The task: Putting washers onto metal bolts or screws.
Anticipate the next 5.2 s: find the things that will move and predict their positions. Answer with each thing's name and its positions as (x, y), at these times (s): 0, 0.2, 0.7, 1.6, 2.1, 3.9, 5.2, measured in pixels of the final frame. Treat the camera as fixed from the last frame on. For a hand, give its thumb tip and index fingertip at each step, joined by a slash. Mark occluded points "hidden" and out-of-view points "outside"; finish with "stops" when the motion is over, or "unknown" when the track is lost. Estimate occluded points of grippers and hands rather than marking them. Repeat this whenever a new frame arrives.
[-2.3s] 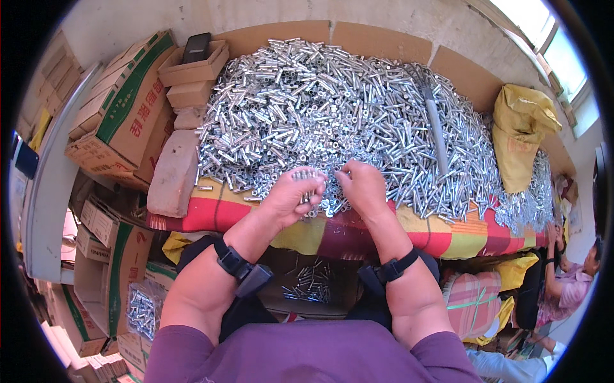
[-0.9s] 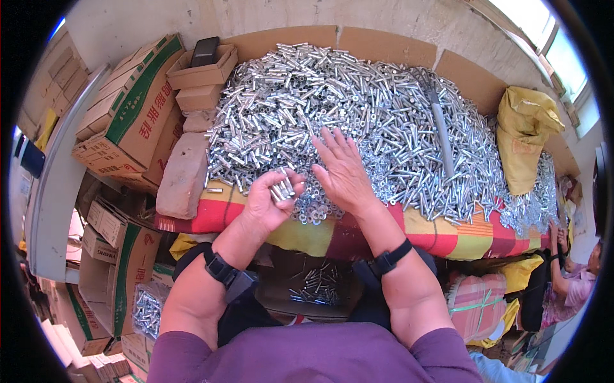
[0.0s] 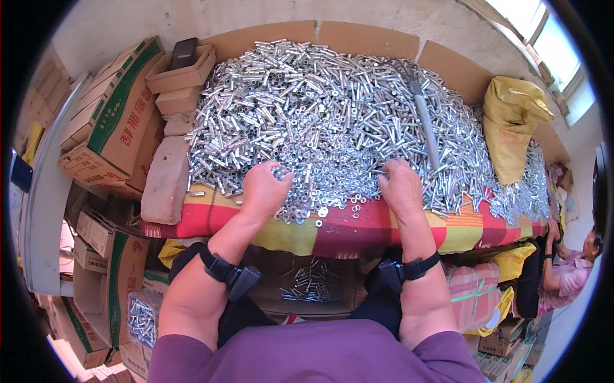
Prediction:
bunch of silver sleeve bolts: (280, 173) (295, 173) (304, 176) (287, 193) (305, 180) (252, 197) (244, 171)
left hand: (291, 175)/(281, 173) (305, 179)/(294, 175) (301, 177)/(302, 169) (291, 168)/(294, 176) (309, 185)/(297, 182) (262, 201)/(259, 199) (248, 175)/(246, 169)
right hand: (383, 177)/(389, 172) (383, 181)/(384, 177) (342, 174)/(345, 172) (357, 170)/(357, 168) (361, 176)/(364, 174) (357, 174)/(359, 173) (394, 174)/(397, 168)

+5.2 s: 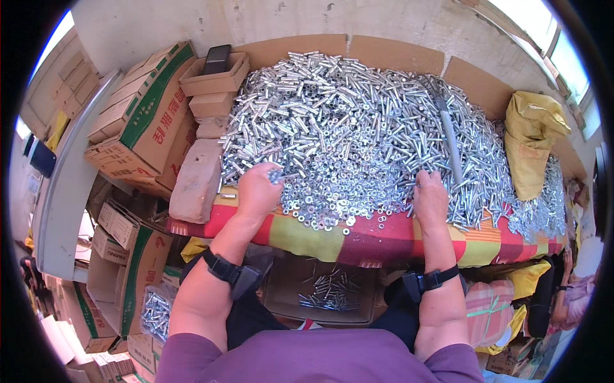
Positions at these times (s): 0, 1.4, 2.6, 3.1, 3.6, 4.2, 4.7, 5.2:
bunch of silver sleeve bolts: (275, 176) (267, 197) (294, 201) (306, 208) (310, 211) (314, 215) (343, 210) (279, 171)
left hand: (279, 180)/(278, 174) (274, 185)/(277, 187) (300, 186)/(299, 192) (315, 193)/(318, 198) (302, 176)/(320, 173) (320, 200)/(333, 199) (357, 219)/(356, 219) (296, 176)/(294, 175)
right hand: (418, 187)/(422, 181) (409, 187)/(405, 176) (322, 216)/(316, 208) (314, 201)/(323, 170) (282, 227)/(291, 182) (312, 194)/(316, 182) (377, 219)/(382, 216) (379, 220)/(382, 215)

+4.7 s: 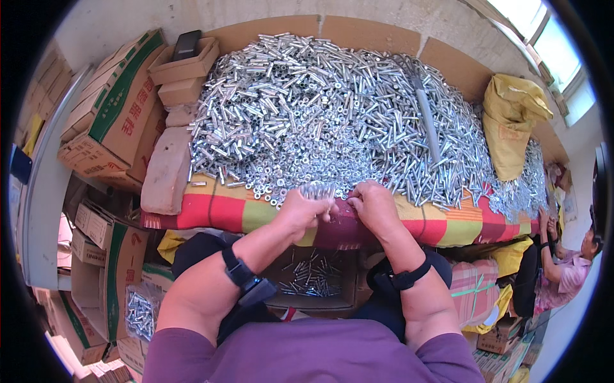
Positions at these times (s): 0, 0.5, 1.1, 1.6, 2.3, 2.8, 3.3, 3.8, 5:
bunch of silver sleeve bolts: (318, 192) (249, 155) (278, 176) (294, 201) (294, 196) (296, 193) (306, 197) (294, 204) (296, 205)
left hand: (332, 201)/(332, 202) (267, 160)/(265, 158) (289, 183)/(284, 178) (305, 211)/(303, 202) (308, 208)/(303, 203) (311, 208)/(310, 205) (322, 207)/(316, 206) (309, 220)/(308, 216) (309, 215)/(306, 205)
right hand: (353, 201)/(359, 198) (355, 202)/(358, 196) (334, 202)/(336, 197) (320, 200)/(323, 201) (323, 202)/(325, 199) (328, 195)/(327, 195) (364, 172)/(331, 167) (340, 196)/(343, 194) (322, 202)/(324, 204)

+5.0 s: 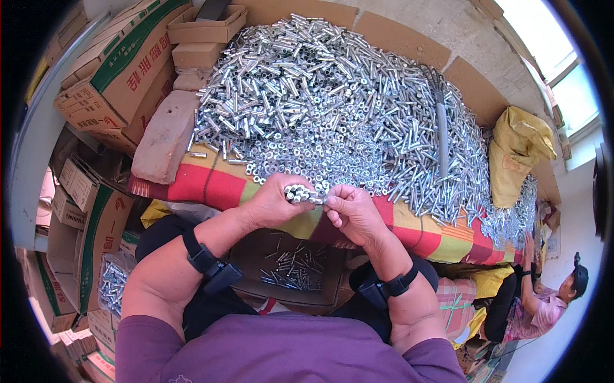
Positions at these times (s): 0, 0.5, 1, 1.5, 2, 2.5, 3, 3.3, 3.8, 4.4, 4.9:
bunch of silver sleeve bolts: (301, 194) (295, 180) (299, 183) (309, 177) (292, 181) (303, 190) (292, 182) (303, 191) (290, 183) (297, 183) (306, 174)
left hand: (313, 207)/(311, 197) (309, 194)/(305, 189) (315, 195)/(314, 194) (323, 196)/(319, 192) (306, 201)/(304, 195) (311, 207)/(313, 198) (304, 196)/(299, 190) (312, 205)/(307, 198) (305, 201)/(303, 193) (308, 198)/(305, 191) (320, 193)/(316, 188)
right hand: (329, 196)/(331, 198) (337, 188)/(341, 183) (335, 191)/(329, 184) (337, 182)/(337, 187) (345, 185)/(344, 180) (334, 187)/(336, 188) (331, 201)/(331, 197) (328, 198)/(331, 196) (324, 189)/(326, 187) (324, 192)/(321, 185) (330, 184)/(329, 182)

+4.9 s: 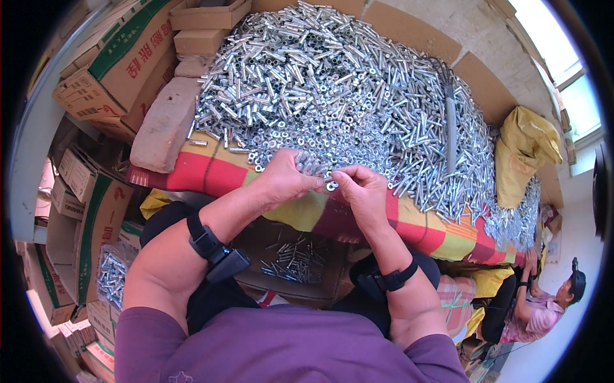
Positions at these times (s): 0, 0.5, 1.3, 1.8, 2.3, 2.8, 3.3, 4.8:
bunch of silver sleeve bolts: (311, 165) (298, 162) (298, 186) (308, 179) (299, 176) (304, 174) (310, 170) (298, 182)
left hand: (325, 184)/(320, 180) (318, 176)/(311, 171) (309, 182)/(310, 183) (319, 192)/(314, 188) (315, 191)/(313, 185) (317, 186)/(313, 183) (325, 187)/(323, 186) (311, 185)/(310, 184)
right hand: (336, 176)/(334, 174) (369, 173)/(345, 158) (342, 186)/(342, 184) (344, 186)/(349, 185) (336, 173)/(337, 175) (339, 172)/(340, 174) (343, 180)/(341, 172) (346, 188)/(351, 186)

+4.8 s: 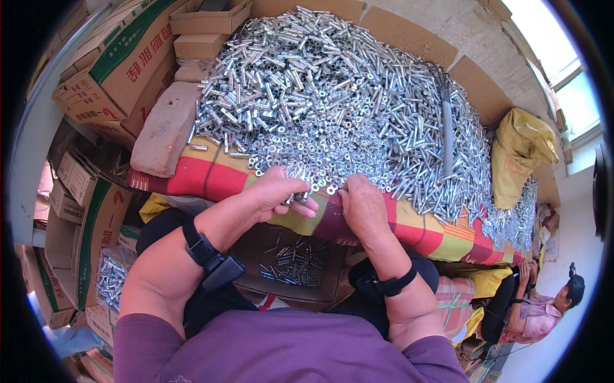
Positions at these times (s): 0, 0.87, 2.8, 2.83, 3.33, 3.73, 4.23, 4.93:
bunch of silver sleeve bolts: (297, 186) (303, 186) (317, 162) (316, 162) (313, 155) (311, 159) (298, 156) (306, 180)
left hand: (311, 189)/(309, 187) (316, 199)/(312, 192) (331, 177)/(328, 178) (331, 177)/(327, 177) (326, 170)/(320, 166) (326, 171)/(316, 166) (317, 165)/(311, 166) (320, 192)/(317, 190)
right hand: (344, 191)/(350, 189) (331, 187)/(331, 190) (349, 179)/(347, 169) (349, 178)/(347, 169) (340, 166)/(340, 160) (336, 163)/(341, 174) (391, 170)/(354, 149) (339, 183)/(343, 183)

